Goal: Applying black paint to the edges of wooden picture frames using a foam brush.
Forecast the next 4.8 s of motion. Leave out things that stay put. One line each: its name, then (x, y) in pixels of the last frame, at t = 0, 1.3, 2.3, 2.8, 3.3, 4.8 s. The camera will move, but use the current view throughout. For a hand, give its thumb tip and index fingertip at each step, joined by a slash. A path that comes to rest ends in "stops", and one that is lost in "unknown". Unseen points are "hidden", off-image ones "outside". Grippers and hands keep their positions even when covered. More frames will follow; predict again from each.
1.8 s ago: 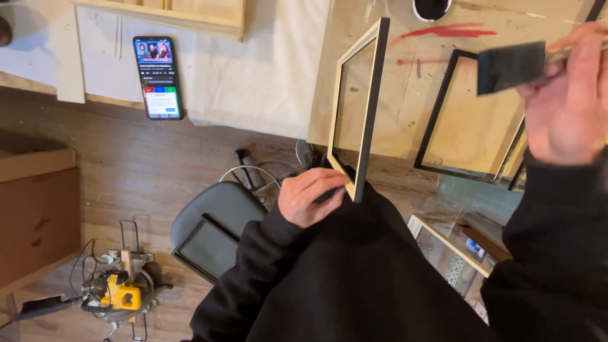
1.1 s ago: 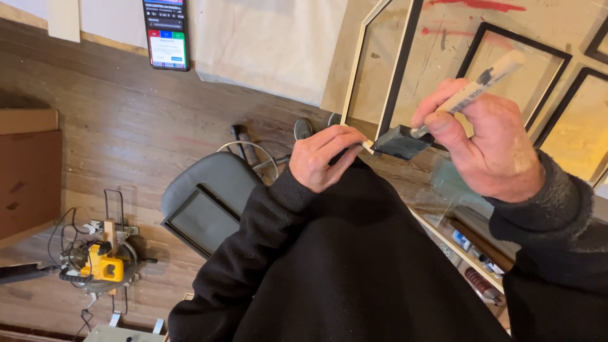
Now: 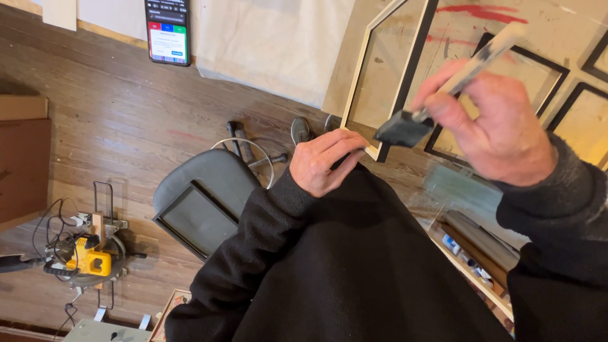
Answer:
wooden picture frame with black edges: (389, 72) (392, 56) (394, 59) (401, 42) (400, 55) (389, 57)
black foam brush with wooden handle: (445, 93) hidden hidden outside (520, 47) (473, 11)
left hand: (360, 153)/(363, 142) (361, 145)/(364, 132) (362, 147)/(365, 134) (390, 121)/(393, 103) outside (363, 152)/(365, 141)

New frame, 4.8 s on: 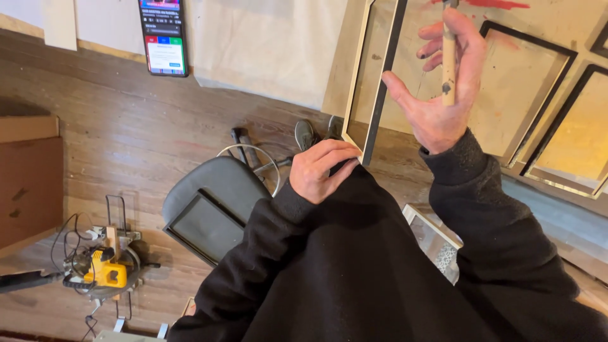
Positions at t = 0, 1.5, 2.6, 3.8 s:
black foam brush with wooden handle: (449, 24) (401, 199) (476, 139) (461, 54)
right hand: (385, 76)/(450, 22) (406, 210)/(388, 188) (473, 158)/(462, 147) (447, 61)/(446, 59)

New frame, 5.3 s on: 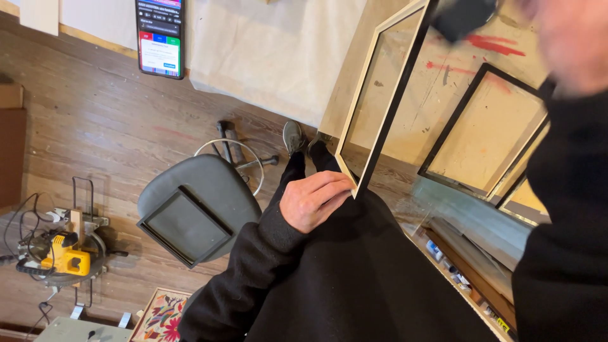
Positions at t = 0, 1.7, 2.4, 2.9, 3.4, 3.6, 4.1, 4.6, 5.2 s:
wooden picture frame with black edges: (383, 95) (385, 95) (384, 97) (387, 96) (385, 98) (383, 102) (385, 110) (363, 132) (427, 128)
black foam brush with wooden handle: (503, 4) hidden hidden (494, 14) (431, 135) (403, 202) (451, 312) (461, 236) outside
left hand: (346, 196)/(350, 183) (347, 194)/(350, 183) (349, 194)/(352, 183) (352, 194)/(355, 184) (352, 193)/(354, 183) (350, 192)/(354, 183) (355, 198)/(358, 190) (382, 132)/(381, 102) (357, 90)/(356, 43)

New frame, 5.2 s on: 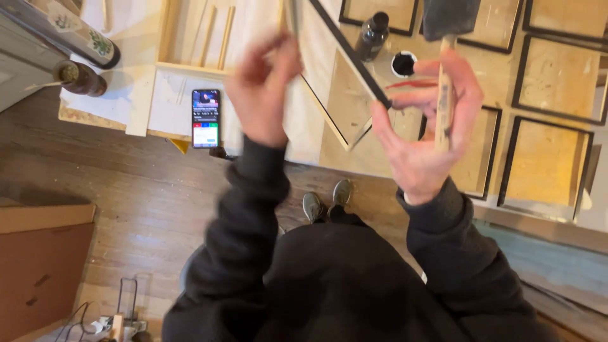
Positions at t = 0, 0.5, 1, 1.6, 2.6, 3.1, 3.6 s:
wooden picture frame with black edges: (333, 66) (340, 53) (307, 74) (309, 98) (311, 91) (331, 71) (343, 73)
black foam brush with wooden handle: (447, 59) (435, 28) (436, 49) (412, 52) (424, 63) (481, 36) (405, 28)
left hand: (302, 69)/(295, 50) (364, 116)/(360, 97) (323, 153)/(319, 139) (326, 158)/(320, 144) (325, 154)/(319, 140) (334, 146)/(333, 133) (337, 158)/(337, 144)
right hand: (375, 105)/(444, 64) (368, 75)/(438, 22) (435, 48)/(437, 51) (410, 51)/(412, 50) (421, 60)/(423, 62) (505, 18)/(495, 35) (393, 41)/(387, 45)

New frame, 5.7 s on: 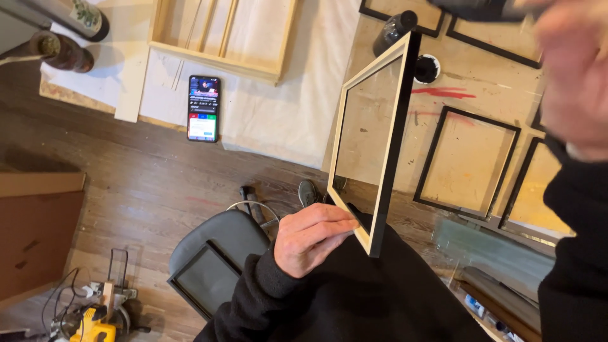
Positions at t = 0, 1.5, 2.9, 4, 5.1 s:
wooden picture frame with black edges: (372, 143) (352, 142) (356, 114) (339, 96) (353, 141)
black foam brush with wooden handle: (527, 8) (445, 334) (565, 62) (412, 126) (430, 120)
left hand: (349, 234)/(352, 224) (346, 225)/(346, 216) (358, 181)/(359, 160) (350, 143)/(341, 114) (356, 185)/(357, 152)
right hand: (545, 70)/(537, 55) outside/(434, 340) (539, 108)/(546, 99) (358, 164)/(397, 130) (436, 122)/(423, 117)

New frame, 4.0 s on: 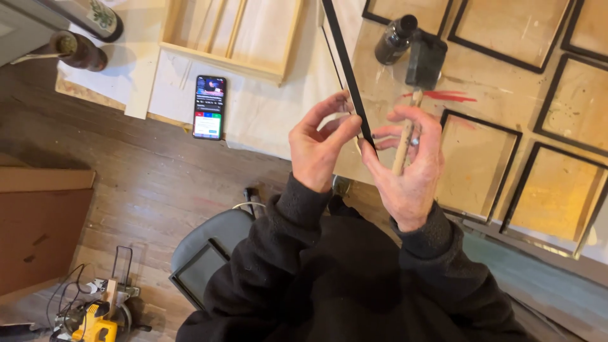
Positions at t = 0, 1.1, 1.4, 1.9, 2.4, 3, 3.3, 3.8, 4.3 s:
wooden picture frame with black edges: (346, 76) (358, 120) (359, 127) (359, 131) (357, 132) (345, 127) (350, 123) (344, 117) (340, 114)
black foam brush with wooden handle: (416, 103) (433, 89) (429, 66) (439, 17) (427, 34) (410, 45) (447, 39) (428, 22) (398, 135)
left hand: (356, 123)/(347, 96) (362, 162)/(362, 131) (362, 168)/(363, 137) (359, 175)/(361, 145) (358, 175)/(360, 143) (351, 160)/(352, 128) (355, 157)/(357, 124) (351, 154)/(352, 121) (350, 137)/(352, 105)
right hand: (363, 143)/(402, 106) (439, 89)/(427, 90) (444, 59)/(431, 62) (485, 10)/(469, 32) (456, 37)/(441, 43) (399, 54)/(395, 36) (435, 66)/(424, 42) (407, 58)/(396, 37) (393, 155)/(383, 124)

